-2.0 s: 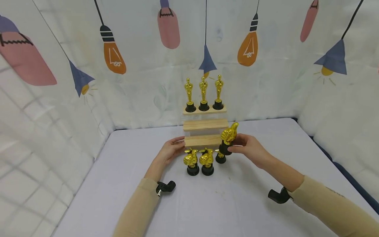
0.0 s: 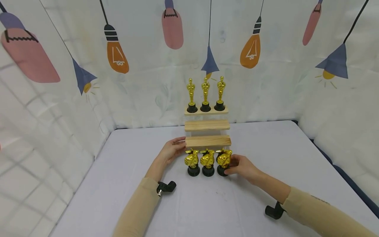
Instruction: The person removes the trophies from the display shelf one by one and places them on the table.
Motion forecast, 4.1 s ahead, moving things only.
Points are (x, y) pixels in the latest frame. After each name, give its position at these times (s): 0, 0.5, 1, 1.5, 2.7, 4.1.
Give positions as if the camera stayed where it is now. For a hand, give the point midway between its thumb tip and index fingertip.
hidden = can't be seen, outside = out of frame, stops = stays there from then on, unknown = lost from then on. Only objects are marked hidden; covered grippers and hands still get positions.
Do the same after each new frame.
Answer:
right hand: (220, 169) (222, 168) (227, 163) (231, 149) (229, 130) (224, 109)

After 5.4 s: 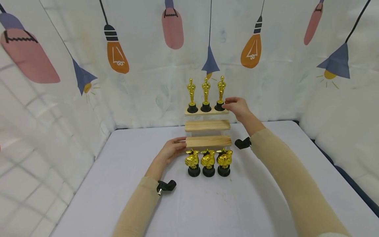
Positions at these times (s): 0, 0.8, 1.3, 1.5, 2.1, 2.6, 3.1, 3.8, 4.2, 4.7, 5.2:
gold Oscar-style statuette: (221, 94) (221, 94) (221, 94) (222, 94) (225, 94) (225, 97) (224, 101) (223, 107) (223, 111) (223, 114) (222, 116)
right hand: (219, 102) (216, 103) (216, 103) (216, 102) (218, 101) (219, 105) (219, 111) (219, 118) (219, 122) (218, 125) (218, 127)

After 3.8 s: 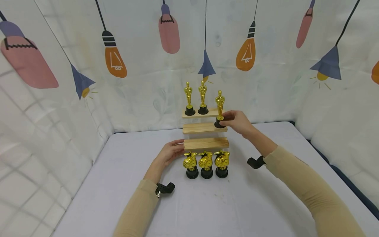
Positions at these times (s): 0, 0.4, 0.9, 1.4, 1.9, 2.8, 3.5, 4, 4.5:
gold Oscar-style statuette: (220, 109) (219, 113) (220, 116) (219, 118) (217, 120) (212, 129) (207, 140) (203, 148) (200, 152)
right hand: (216, 119) (216, 123) (215, 127) (214, 129) (212, 131) (207, 142) (202, 151) (197, 160) (195, 164)

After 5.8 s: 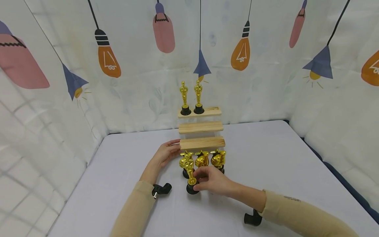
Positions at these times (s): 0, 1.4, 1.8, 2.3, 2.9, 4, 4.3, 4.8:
right hand: (187, 185) (183, 190) (183, 189) (182, 189) (186, 189) (194, 178) (198, 171) (200, 162)

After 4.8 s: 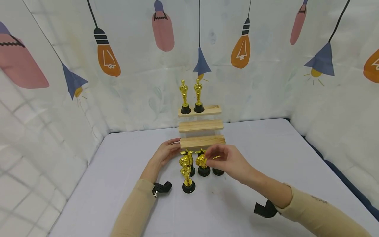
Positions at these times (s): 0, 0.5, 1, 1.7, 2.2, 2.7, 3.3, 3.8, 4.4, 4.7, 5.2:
right hand: (200, 160) (200, 151) (201, 137) (200, 121) (199, 112) (201, 106) (200, 103) (197, 102) (194, 104) stops

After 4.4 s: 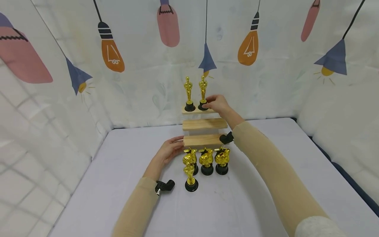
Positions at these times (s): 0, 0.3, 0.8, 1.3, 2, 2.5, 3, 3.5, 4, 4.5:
gold Oscar-style statuette: (203, 93) (203, 93) (202, 94) (202, 93) (204, 95) (207, 98) (208, 102) (211, 109) (214, 114) (217, 119)
right hand: (198, 101) (198, 102) (197, 102) (198, 102) (200, 104) (202, 108) (204, 113) (206, 119) (208, 126) (210, 131)

